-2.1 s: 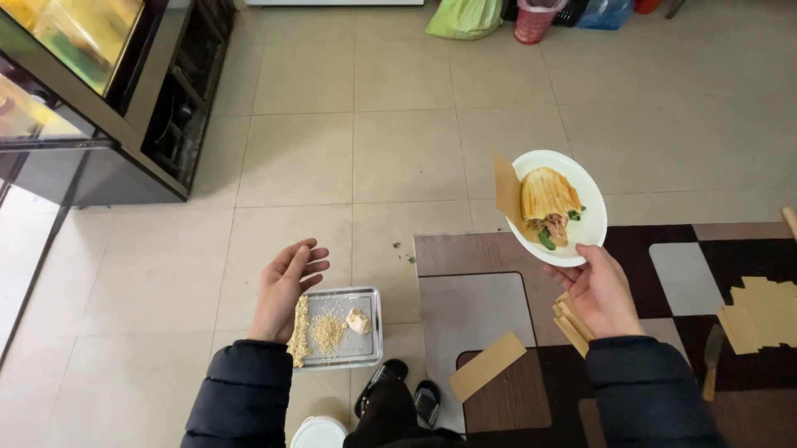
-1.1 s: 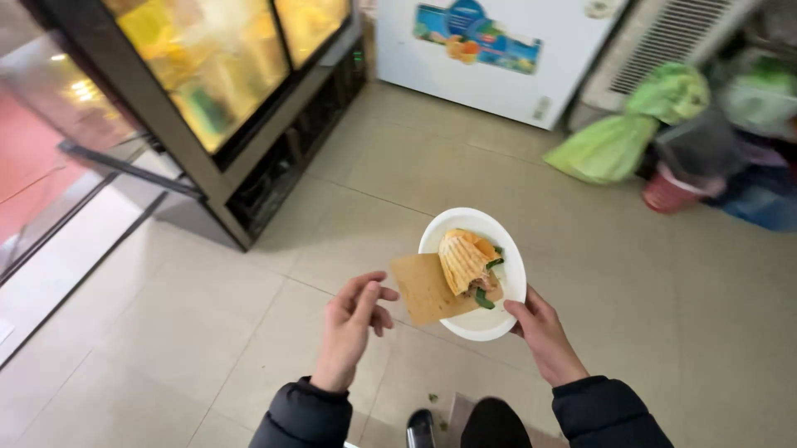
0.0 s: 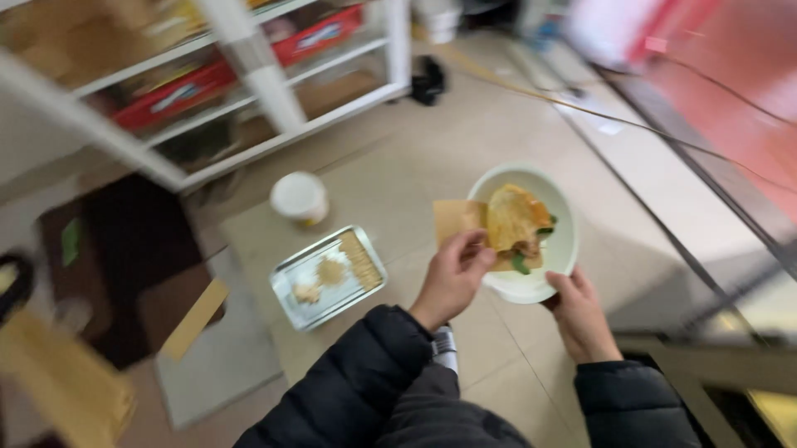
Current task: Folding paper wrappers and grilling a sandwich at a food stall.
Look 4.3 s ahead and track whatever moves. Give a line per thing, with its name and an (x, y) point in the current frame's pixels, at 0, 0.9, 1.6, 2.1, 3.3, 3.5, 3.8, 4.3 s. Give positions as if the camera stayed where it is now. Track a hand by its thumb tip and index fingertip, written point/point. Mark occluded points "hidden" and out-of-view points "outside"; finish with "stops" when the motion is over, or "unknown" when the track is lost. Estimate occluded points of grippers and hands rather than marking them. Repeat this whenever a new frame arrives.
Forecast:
white plate: (524, 233) (470, 116) (656, 68) (794, 67) outside outside outside outside
grilled sandwich: (518, 224) (463, 110) (658, 59) outside outside outside outside outside
brown paper wrapper: (464, 227) (428, 136) (618, 54) (763, 51) outside outside outside outside
left hand: (493, 253)/(484, 234) (479, 111)/(450, 118) (653, 49)/(642, 52) (771, 15)/(776, 20) outside outside outside outside
right hand: (552, 278)/(558, 253) (506, 133)/(499, 118) (673, 91)/(672, 85) outside outside outside outside outside

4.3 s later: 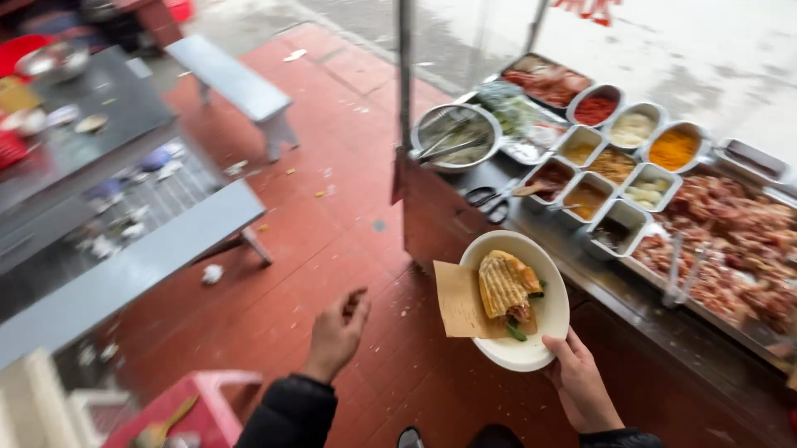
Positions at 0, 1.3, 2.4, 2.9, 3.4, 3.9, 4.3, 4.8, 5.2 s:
white plate: (514, 300) (506, 234) (507, 390) outside outside outside hidden hidden hidden
grilled sandwich: (508, 287) (518, 236) (523, 395) outside outside hidden hidden hidden hidden
brown paper wrapper: (470, 302) (464, 211) (485, 335) outside outside outside hidden hidden hidden
slotted metal tongs: (451, 142) (421, 180) (469, 350) outside outside hidden hidden hidden hidden
left hand: (366, 305)/(366, 295) (384, 202)/(399, 196) (427, 346)/(439, 330) outside outside outside unknown
right hand: (549, 339)/(538, 318) (500, 289)/(526, 278) (472, 431)/(505, 433) outside outside outside outside unknown

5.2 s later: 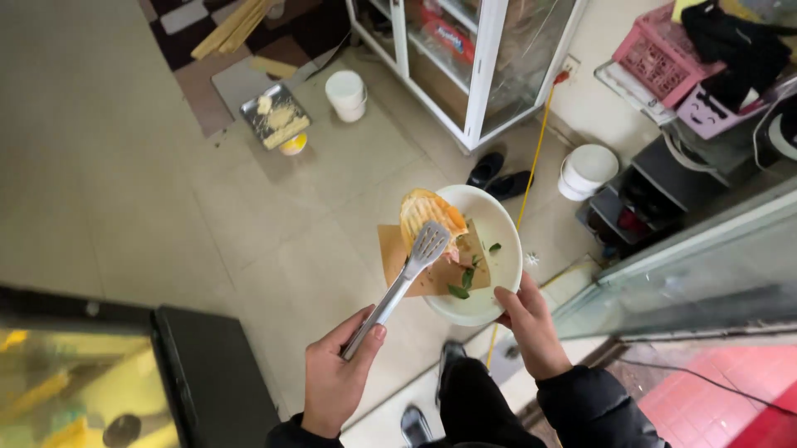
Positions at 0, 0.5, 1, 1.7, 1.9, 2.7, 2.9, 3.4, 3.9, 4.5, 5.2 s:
white plate: (471, 255) (435, 68) outside outside outside outside hidden hidden hidden hidden hidden
grilled sandwich: (431, 224) (424, 59) outside outside outside (537, 53) (544, 169) (576, 442) outside outside outside
brown paper wrapper: (411, 260) (392, 64) outside outside outside outside hidden hidden hidden hidden hidden
slotted metal tongs: (397, 289) (384, 102) outside outside outside (477, 54) (486, 146) (536, 358) outside outside outside
left hand: (380, 333)/(377, 314) (364, 123)/(365, 118) (359, 1)/(363, 1) outside outside (439, 47)/(457, 49) (449, 127)/(468, 133) (505, 312)/(529, 327) outside outside outside
right hand: (501, 294)/(495, 266) (459, 110)/(468, 107) outside outside outside (546, 66)/(550, 78) (546, 189)/(556, 192) outside outside outside outside

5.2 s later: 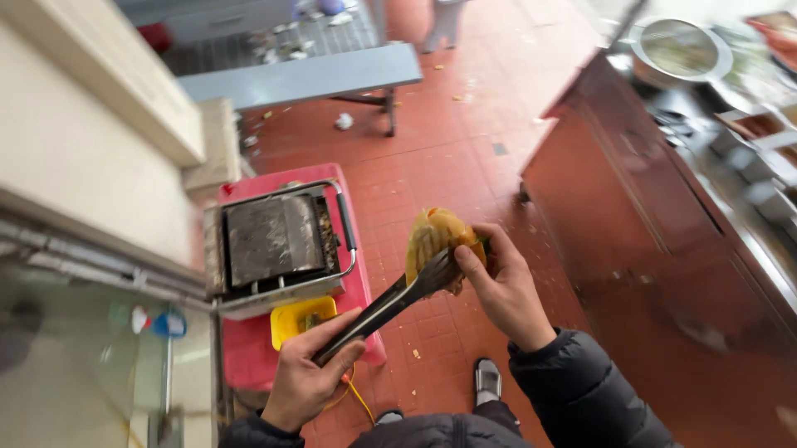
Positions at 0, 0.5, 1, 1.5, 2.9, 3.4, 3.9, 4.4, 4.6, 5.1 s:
grilled sandwich: (443, 249) (354, 150) (271, 135) (227, 151) (210, 201) (215, 196) (213, 199) (207, 197) hidden hidden
slotted metal tongs: (387, 306) (362, 252) (318, 219) (304, 222) (257, 232) (262, 226) (267, 232) (280, 232) (313, 240) (342, 253)
sandwich press lid: (276, 236) (276, 236) (276, 236) (276, 236) (125, 171) (128, 170) (132, 173) (148, 171) (167, 163) (213, 193)
left hand: (360, 351)/(360, 315) (369, 291)/(349, 272) (343, 239)/(329, 242) (338, 216)/(334, 220) (280, 226)/(279, 240) (284, 220)/(282, 232) (286, 224)/(290, 240) (299, 224)/(301, 237) (333, 229)/(332, 242) (355, 243)/(358, 256)
right hand: (461, 255)/(460, 233) (375, 167)/(363, 176) (289, 157)/(288, 169) (256, 205)/(269, 216) (91, 179)/(86, 155) (91, 179)/(85, 157) (99, 183)/(90, 165) (137, 185)/(133, 169) (235, 188)/(225, 165) (298, 203)/(288, 199)

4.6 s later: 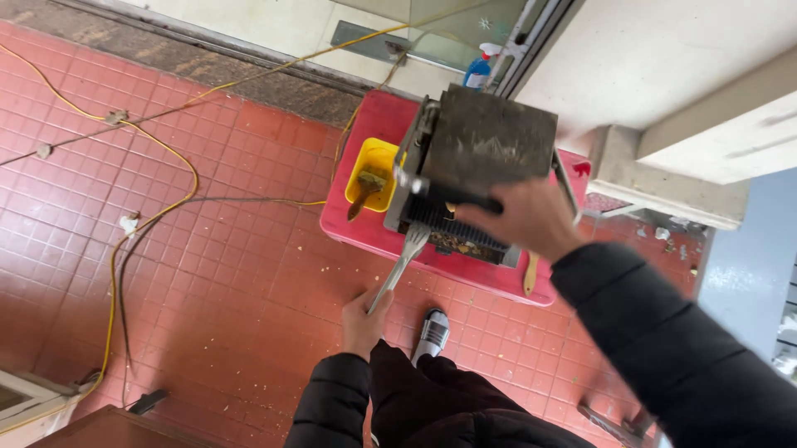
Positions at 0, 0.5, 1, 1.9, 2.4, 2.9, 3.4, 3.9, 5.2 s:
slotted metal tongs: (398, 268) (378, 289) (364, 302) (333, 283) (257, 338) outside outside outside hidden
sandwich press lid: (491, 149) (469, 189) (466, 190) (491, 180) stops
left hand: (393, 296)/(387, 286) (374, 309)/(367, 303) (352, 328)/(352, 321) (326, 321)/(327, 307) (266, 395)/(273, 370) outside outside outside (182, 109)/(174, 62)
right hand: (457, 214)/(505, 217) (438, 276)/(459, 267) (436, 278)/(462, 271) (416, 293)/(416, 255) (344, 312)/(344, 306) outside outside outside (151, 83)/(136, 86)

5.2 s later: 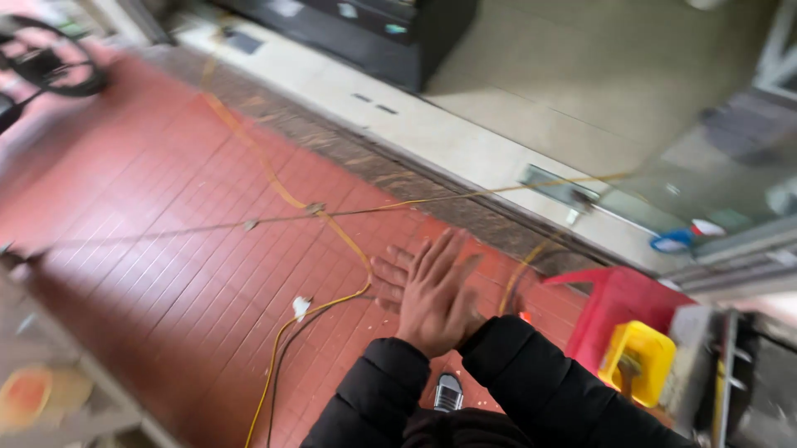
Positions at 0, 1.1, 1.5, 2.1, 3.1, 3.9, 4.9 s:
sandwich press lid: (766, 386) (766, 386) (766, 386) (766, 386) (766, 386) outside outside
left hand: (482, 292)/(484, 252) (554, 254)/(526, 268) (558, 315)/(577, 318) outside outside outside outside
right hand: (436, 248)/(405, 236) (509, 321)/(535, 326) (572, 411)/(600, 410) outside outside outside outside

